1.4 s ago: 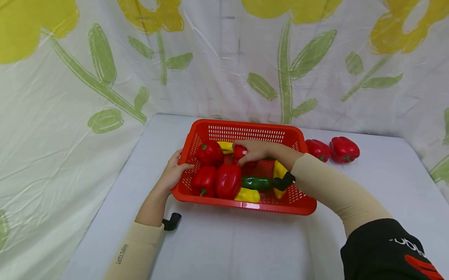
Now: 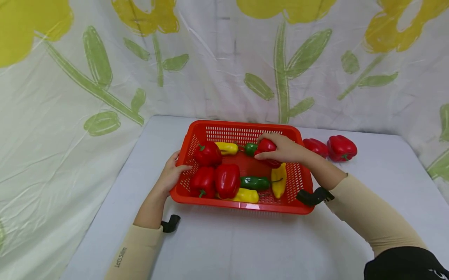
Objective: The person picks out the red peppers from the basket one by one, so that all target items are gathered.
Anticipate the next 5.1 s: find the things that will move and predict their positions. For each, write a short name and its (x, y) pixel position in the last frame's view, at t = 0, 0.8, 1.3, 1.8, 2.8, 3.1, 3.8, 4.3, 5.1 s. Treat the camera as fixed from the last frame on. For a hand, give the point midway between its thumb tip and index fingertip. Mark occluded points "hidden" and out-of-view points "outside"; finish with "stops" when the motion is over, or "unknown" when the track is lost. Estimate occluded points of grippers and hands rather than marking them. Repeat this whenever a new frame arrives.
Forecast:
red bell pepper: (269, 152) (288, 154) (303, 160) (318, 166) (328, 177) (326, 180) (322, 183) (322, 184) (325, 186)
right hand: (254, 151) (275, 151) (289, 153) (304, 158) (319, 168) (318, 171) (318, 179) (319, 176) (324, 173)

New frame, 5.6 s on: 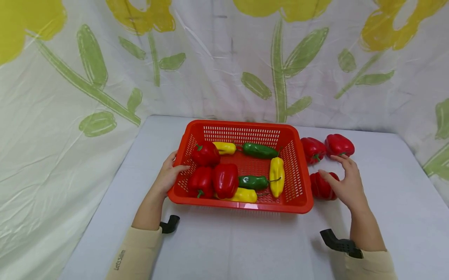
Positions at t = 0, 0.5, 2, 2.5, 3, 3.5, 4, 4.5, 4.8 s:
right hand: (325, 164) (323, 158) (269, 148) (251, 156) (234, 161) (223, 166) (212, 172) stops

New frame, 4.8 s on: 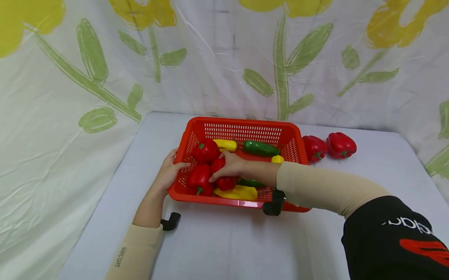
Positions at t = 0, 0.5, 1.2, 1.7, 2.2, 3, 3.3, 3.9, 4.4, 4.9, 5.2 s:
large red bell pepper: (224, 175) (225, 174) (226, 175) (224, 173) (226, 170) (244, 160) (254, 159) (273, 159) (290, 159) (309, 160) (325, 160)
right hand: (211, 171) (212, 170) (211, 174) (209, 173) (210, 169) (228, 154) (237, 150) (260, 150) (278, 149) (298, 150) (316, 148)

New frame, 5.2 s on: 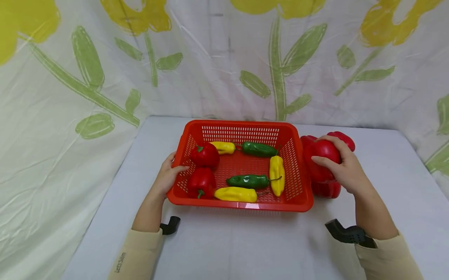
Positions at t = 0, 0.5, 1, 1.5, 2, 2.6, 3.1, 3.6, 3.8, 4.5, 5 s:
large red bell pepper: (322, 160) (334, 165) (353, 170) (364, 172) (361, 176) (356, 180) (354, 182) (353, 183) (354, 183) (359, 184) (359, 184)
right hand: (313, 148) (326, 153) (345, 157) (358, 158) (356, 165) (350, 170) (348, 172) (350, 173) (350, 171) (361, 166) (368, 161)

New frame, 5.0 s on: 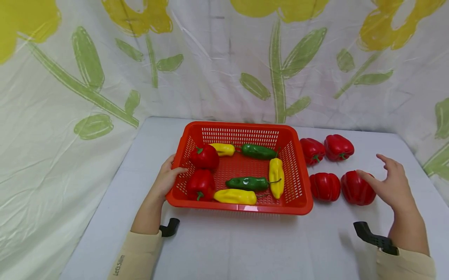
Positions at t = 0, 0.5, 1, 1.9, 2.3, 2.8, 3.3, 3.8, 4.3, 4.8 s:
right hand: (367, 164) (361, 151) (348, 135) (309, 119) (285, 117) (254, 119) (230, 123) (210, 132) (201, 143) (198, 152)

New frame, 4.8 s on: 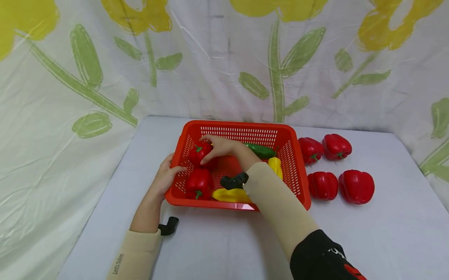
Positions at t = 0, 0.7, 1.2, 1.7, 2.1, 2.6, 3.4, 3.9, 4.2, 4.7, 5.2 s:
red bell pepper with green stem: (202, 156) (202, 156) (201, 155) (203, 155) (208, 154) (212, 151) (227, 154) (244, 159) (256, 165) (274, 170) (295, 178)
right hand: (197, 151) (195, 155) (195, 154) (194, 153) (199, 153) (201, 150) (214, 151) (231, 157) (242, 160) (263, 165) (286, 174)

